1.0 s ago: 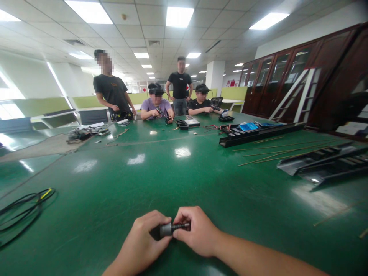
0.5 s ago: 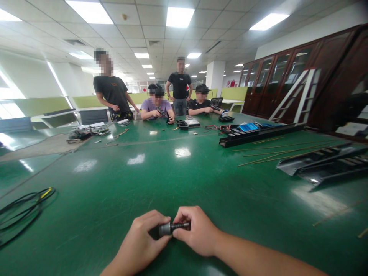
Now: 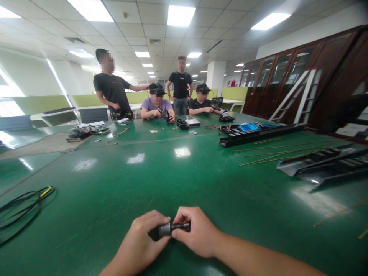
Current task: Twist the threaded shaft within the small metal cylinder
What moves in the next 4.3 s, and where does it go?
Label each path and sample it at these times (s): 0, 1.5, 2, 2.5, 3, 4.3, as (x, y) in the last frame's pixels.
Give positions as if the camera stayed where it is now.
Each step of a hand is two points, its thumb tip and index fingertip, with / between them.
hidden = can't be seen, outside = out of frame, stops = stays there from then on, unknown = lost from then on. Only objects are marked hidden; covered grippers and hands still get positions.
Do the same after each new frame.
small metal cylinder with threaded shaft: (171, 228) (169, 228) (168, 227) (167, 226) (166, 226) (164, 222)
left hand: (166, 234)/(172, 228) (166, 231)/(170, 223) (164, 231)/(169, 222) (163, 230)/(168, 221) (163, 230)/(167, 221) (160, 226)/(164, 218)
right hand: (176, 235)/(176, 231) (175, 232)/(175, 228) (175, 232)/(175, 228) (174, 231)/(175, 228) (175, 231)/(175, 227) (177, 226)/(176, 223)

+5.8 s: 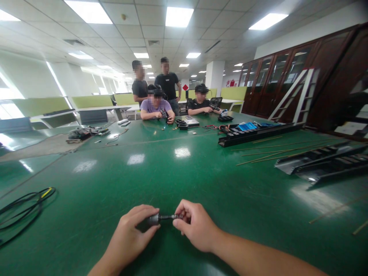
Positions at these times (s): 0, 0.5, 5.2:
small metal cylinder with threaded shaft: (162, 219) (160, 218) (126, 221)
left hand: (156, 223)/(159, 213) (155, 222)/(159, 212) (135, 230)/(133, 211)
right hand: (176, 223)/(177, 220) (176, 223)/(177, 219) (169, 232)/(167, 225)

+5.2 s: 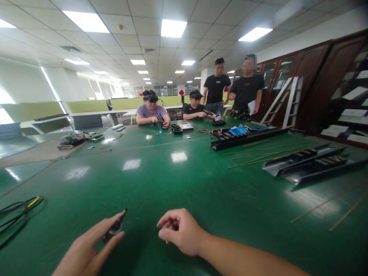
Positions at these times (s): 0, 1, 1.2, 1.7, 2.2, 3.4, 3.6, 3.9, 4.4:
small metal cylinder with threaded shaft: (115, 227) (155, 236) stops
left hand: (123, 236)/(123, 217) (153, 241)/(156, 234) (154, 241)/(156, 235) (155, 242)/(159, 233) (153, 242)/(157, 230) stops
right hand: (158, 237)/(157, 230) (165, 243)/(158, 229) (163, 244)/(158, 231) (160, 244)/(160, 237) stops

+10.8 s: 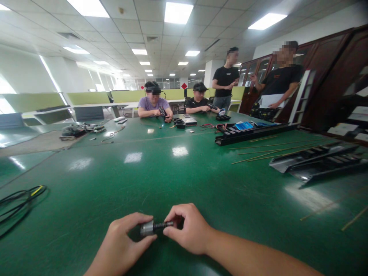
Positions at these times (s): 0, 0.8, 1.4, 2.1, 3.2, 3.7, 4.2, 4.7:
left hand: (152, 233)/(153, 222) (151, 233)/(152, 221) (150, 232)/(151, 221) (149, 232)/(150, 220) (148, 232)/(150, 220) (148, 230)/(149, 219) stops

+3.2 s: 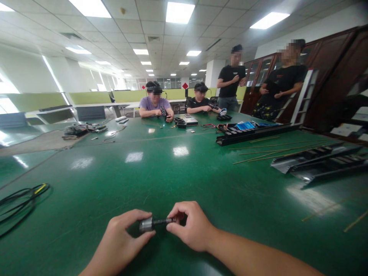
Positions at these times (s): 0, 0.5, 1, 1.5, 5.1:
right hand: (169, 227)/(169, 224) (170, 226)/(169, 224) (169, 226)/(169, 224) (170, 226)/(169, 223) (163, 235)/(159, 235)

